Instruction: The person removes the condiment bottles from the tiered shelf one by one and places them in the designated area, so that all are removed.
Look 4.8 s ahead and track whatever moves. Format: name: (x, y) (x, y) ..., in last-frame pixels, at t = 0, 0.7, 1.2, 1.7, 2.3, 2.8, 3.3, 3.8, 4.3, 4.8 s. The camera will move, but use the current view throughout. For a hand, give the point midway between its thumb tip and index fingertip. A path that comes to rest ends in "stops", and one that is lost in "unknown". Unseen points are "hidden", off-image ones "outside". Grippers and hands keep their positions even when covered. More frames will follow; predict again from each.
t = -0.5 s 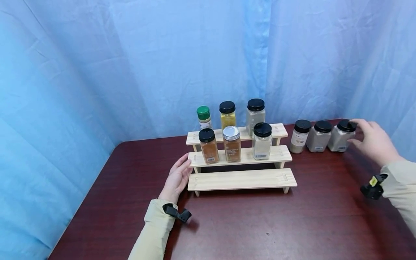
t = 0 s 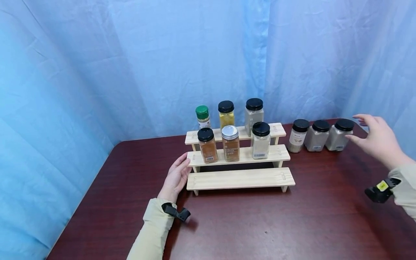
right hand: (353, 127) (341, 132) (327, 137) (302, 141) (277, 137) (265, 134) (263, 136) stops

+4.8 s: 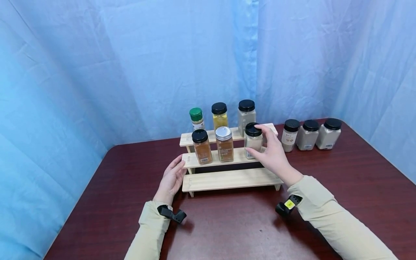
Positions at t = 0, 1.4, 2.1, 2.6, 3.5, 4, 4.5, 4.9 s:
black-lidded square jar of cream powder: (254, 142) (265, 140) (292, 152) (299, 155) (301, 153) (298, 153) (295, 153) (295, 153)
right hand: (254, 137) (267, 138) (295, 150) (302, 152) (301, 149) (299, 148) stops

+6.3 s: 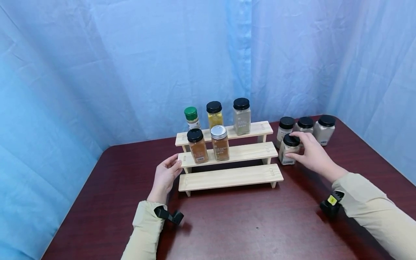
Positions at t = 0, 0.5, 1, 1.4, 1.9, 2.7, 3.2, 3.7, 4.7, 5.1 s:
right hand: (292, 144) (297, 140) (293, 132) (277, 130) (248, 133) (222, 138) (219, 140) stops

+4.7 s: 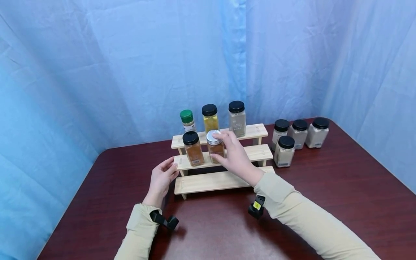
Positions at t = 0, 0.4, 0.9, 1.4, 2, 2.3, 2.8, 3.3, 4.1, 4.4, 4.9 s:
silver-lidded jar of brown spice: (215, 147) (215, 147) (215, 146) (216, 147) (222, 151) (226, 154) (237, 162) (259, 161) (303, 165) (310, 160) (310, 153)
right hand: (215, 145) (216, 145) (215, 143) (217, 143) (224, 147) (229, 151) (241, 159) (260, 160) (306, 162) (313, 157) (313, 148)

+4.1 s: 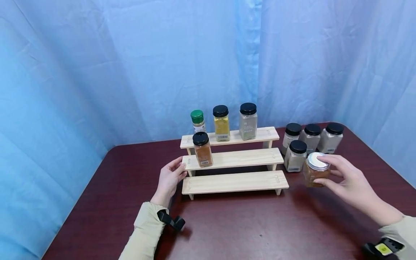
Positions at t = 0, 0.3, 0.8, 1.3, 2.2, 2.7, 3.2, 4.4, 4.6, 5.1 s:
silver-lidded jar of brown spice: (316, 170) (323, 166) (323, 158) (318, 156) stops
right hand: (319, 168) (326, 163) (326, 154) (322, 153) (322, 152) (322, 152) (322, 151) (333, 142) (328, 142) (311, 146)

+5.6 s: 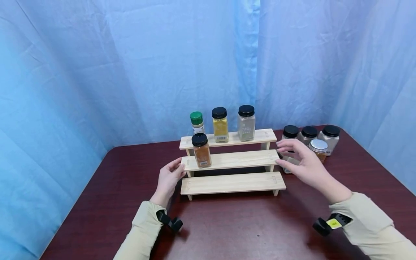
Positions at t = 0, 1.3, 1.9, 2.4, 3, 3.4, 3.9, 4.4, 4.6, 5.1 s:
black-lidded jar of orange-brown spice: (202, 151) (202, 151) (202, 151) (202, 151) (201, 151) (201, 150) (202, 150) (202, 152) (202, 153) (212, 156)
right hand: (279, 153) (218, 145) (207, 145) (204, 146) (204, 147) (205, 147) (206, 148) (206, 150) (206, 153) (216, 156)

